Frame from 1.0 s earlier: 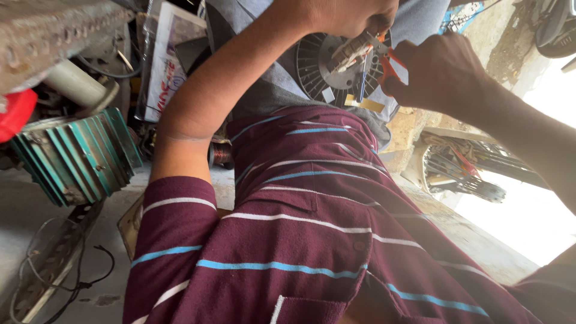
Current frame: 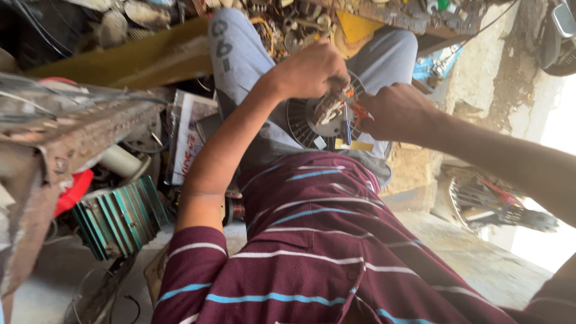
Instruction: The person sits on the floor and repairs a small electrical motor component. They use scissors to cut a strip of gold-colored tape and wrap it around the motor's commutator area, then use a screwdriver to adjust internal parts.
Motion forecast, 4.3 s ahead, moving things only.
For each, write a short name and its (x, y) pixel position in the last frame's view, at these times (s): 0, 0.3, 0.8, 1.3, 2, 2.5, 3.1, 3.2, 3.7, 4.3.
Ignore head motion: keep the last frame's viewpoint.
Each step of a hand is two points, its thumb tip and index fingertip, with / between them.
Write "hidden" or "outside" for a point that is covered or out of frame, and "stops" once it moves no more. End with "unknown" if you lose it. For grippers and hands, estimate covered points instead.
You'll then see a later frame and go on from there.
orange-handled scissors: (356, 109) (352, 107) (348, 105) (356, 111) (380, 133) (381, 130) (398, 136) stops
motor stator with copper windings and shaft: (329, 105) (327, 104) (325, 107) (323, 105) (323, 105) (323, 96) (344, 121) (340, 123) (351, 118) (335, 113)
left hand: (340, 88)/(346, 88) (339, 89)/(345, 90) (339, 87)/(343, 84) (310, 44)/(320, 44) (236, 63)/(238, 57) (347, 101)/(337, 60) (356, 132)/(368, 121) (353, 141)/(367, 118) (348, 131)/(334, 89) (341, 119)/(320, 76)
right hand: (362, 123)/(363, 108) (357, 125)/(362, 114) (356, 125)/(359, 112) (359, 123)/(358, 108) (377, 137)/(384, 136) (377, 146)/(378, 142) (401, 114)/(354, 103) (387, 114)/(354, 101) (339, 120)/(390, 92) (326, 120)/(370, 91)

